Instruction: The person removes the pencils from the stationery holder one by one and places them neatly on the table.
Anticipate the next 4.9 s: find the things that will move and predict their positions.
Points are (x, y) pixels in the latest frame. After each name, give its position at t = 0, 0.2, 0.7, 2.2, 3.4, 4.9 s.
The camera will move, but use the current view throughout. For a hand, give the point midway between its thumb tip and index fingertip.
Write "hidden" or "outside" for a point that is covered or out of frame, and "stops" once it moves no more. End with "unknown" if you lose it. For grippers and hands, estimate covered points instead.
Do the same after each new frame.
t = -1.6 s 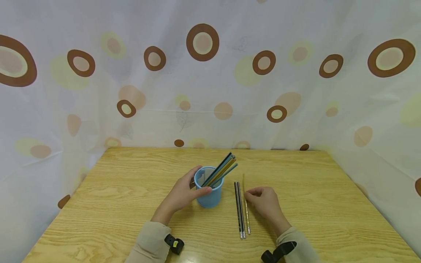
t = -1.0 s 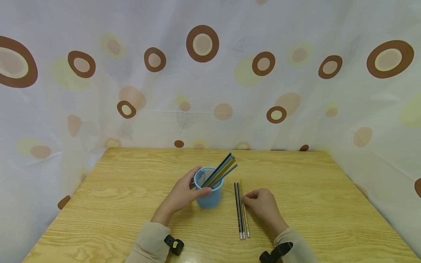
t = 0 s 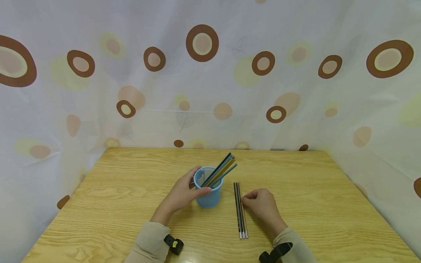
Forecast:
teal pencil: (218, 180) (218, 180) (218, 180) (218, 180) (219, 180) (248, 164)
right hand: (246, 197) (246, 196) (245, 189) (229, 176) (229, 173) (255, 160)

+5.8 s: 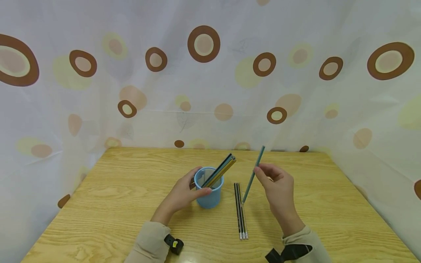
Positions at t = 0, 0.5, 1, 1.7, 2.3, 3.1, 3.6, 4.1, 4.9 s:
teal pencil: (253, 175) (252, 184) (249, 192) (248, 201) (248, 206) (247, 208) stops
right hand: (258, 166) (256, 170) (252, 176) (251, 184) (250, 189) (248, 192) stops

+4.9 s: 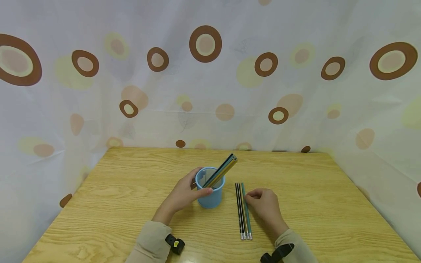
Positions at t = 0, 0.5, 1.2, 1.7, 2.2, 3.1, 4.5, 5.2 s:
yellow pencil: hidden hidden hidden (219, 179) (219, 179) (219, 179) (226, 176) (237, 173)
right hand: (249, 194) (250, 190) (243, 182) (236, 179) (232, 176) (228, 173) (234, 172) (245, 170)

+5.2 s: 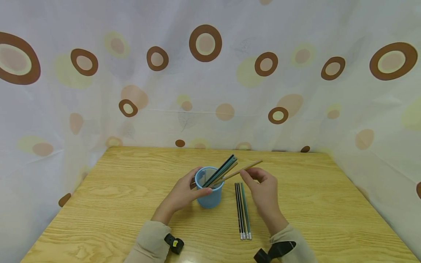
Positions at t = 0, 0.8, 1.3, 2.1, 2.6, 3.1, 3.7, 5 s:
yellow pencil: (237, 173) (249, 169) (258, 168) (260, 178) (258, 184) (256, 192) (253, 199) (250, 207)
right hand: (245, 170) (258, 165) (262, 164) (264, 169) (263, 172) (258, 177) (255, 182) (252, 192)

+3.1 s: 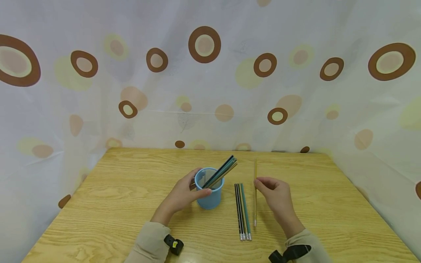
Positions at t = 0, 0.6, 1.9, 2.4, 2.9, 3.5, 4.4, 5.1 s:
yellow pencil: (255, 193) (252, 198) (249, 207) (250, 210) (252, 211) (251, 211) (252, 215) (252, 215)
right hand: (258, 177) (255, 183) (251, 193) (251, 196) (250, 197) (250, 197) (252, 191) (249, 185)

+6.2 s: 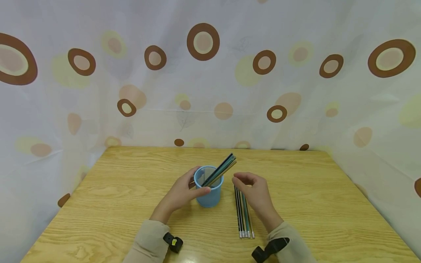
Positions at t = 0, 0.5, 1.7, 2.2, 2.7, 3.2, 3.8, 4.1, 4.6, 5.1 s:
yellow pencil: (218, 178) (218, 178) (218, 178) (219, 178) (223, 176) (228, 174) (233, 172) (237, 170) (243, 168) (248, 166)
right hand: (237, 176) (233, 174) (226, 172) (228, 172) (232, 171) (238, 170) (243, 168) (247, 166) (253, 164) (258, 162)

